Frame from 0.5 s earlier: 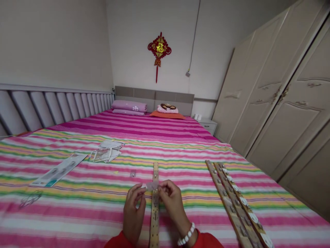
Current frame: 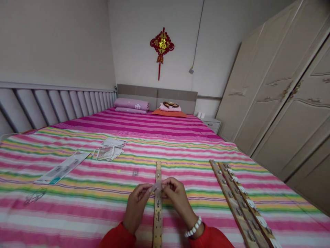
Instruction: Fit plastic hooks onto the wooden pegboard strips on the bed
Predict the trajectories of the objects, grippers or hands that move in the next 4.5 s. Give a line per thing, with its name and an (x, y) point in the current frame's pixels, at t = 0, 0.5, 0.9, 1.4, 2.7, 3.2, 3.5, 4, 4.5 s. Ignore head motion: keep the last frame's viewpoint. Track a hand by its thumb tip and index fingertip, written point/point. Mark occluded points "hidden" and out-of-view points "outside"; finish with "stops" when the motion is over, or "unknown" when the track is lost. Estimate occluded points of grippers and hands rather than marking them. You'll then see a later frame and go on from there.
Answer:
clear plastic adhesive hook: (157, 187) (159, 174) (159, 164) (159, 164) (159, 167) stops
left hand: (153, 189)/(152, 187) (157, 173)/(156, 175) (158, 163)/(157, 164) (157, 166)/(156, 167) (156, 169)/(156, 170) unknown
right hand: (161, 184)/(163, 187) (162, 168)/(164, 169) (162, 164)/(162, 160) (161, 165)/(160, 162) (160, 168)/(156, 165) (164, 171)/(162, 164) unknown

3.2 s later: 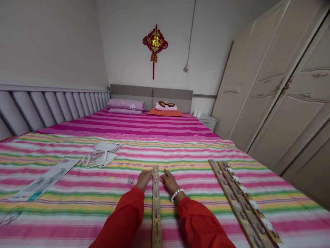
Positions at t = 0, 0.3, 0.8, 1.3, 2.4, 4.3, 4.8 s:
wooden pegboard strip: (156, 206) (156, 206) (156, 206) (157, 209) (210, 201) (234, 226) (234, 226)
clear plastic adhesive hook: (156, 179) (156, 179) (156, 179) (156, 179) (208, 173) (219, 186) (219, 186)
clear plastic adhesive hook: (156, 172) (156, 172) (156, 172) (156, 172) (207, 165) (214, 175) (214, 175)

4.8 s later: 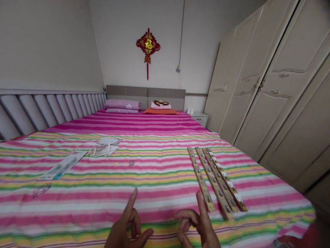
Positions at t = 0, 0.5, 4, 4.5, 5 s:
wooden pegboard strip: (200, 178) (200, 178) (139, 190) (137, 186) (136, 183)
left hand: (149, 225)/(133, 187) (136, 203)/(117, 181) (129, 157)/(129, 161) (126, 157)/(122, 158) (134, 168)/(137, 164)
right hand: (182, 227)/(197, 192) (180, 203)/(189, 176) unknown

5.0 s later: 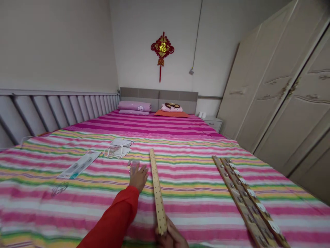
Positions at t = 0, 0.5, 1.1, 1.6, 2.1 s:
wooden pegboard strip: (150, 191) (149, 188) (148, 185) stops
wooden pegboard strip: (235, 199) (235, 199) (235, 199) (232, 201) (188, 187)
left hand: (147, 173)/(150, 170) (150, 181)/(150, 173) (152, 182)/(150, 176) (152, 185)/(150, 178) (170, 204)/(165, 187)

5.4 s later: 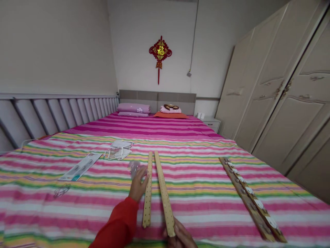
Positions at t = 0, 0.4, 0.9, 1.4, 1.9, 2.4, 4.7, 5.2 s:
wooden pegboard strip: (163, 193) (156, 189) (158, 185) stops
wooden pegboard strip: (244, 197) (244, 197) (244, 197) (246, 194) (236, 197) (183, 183) (172, 188) (165, 187)
left hand: (149, 175)/(149, 168) (159, 192)/(160, 182) (157, 192)/(159, 182) (156, 192)/(158, 181) (157, 192)/(159, 182) (172, 194)/(169, 184) (146, 173)/(145, 168) (160, 202)/(161, 191)
right hand: (173, 223)/(166, 216) (159, 220)/(152, 216) (215, 229)/(204, 228) (271, 227)/(266, 228) (250, 231)/(248, 228) (195, 215)/(192, 210) (180, 221)/(175, 212) (171, 211)/(166, 203)

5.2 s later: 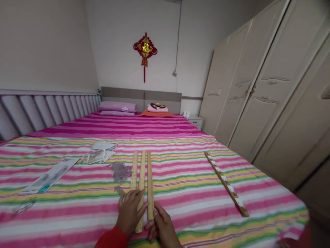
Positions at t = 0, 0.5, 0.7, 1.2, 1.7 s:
wooden pegboard strip: (225, 183) (225, 183) (225, 183) (225, 183) (197, 183)
right hand: (154, 209)/(151, 202) (230, 217)/(219, 218) (253, 213)/(245, 216) (243, 207)/(242, 208) (210, 213)/(208, 209)

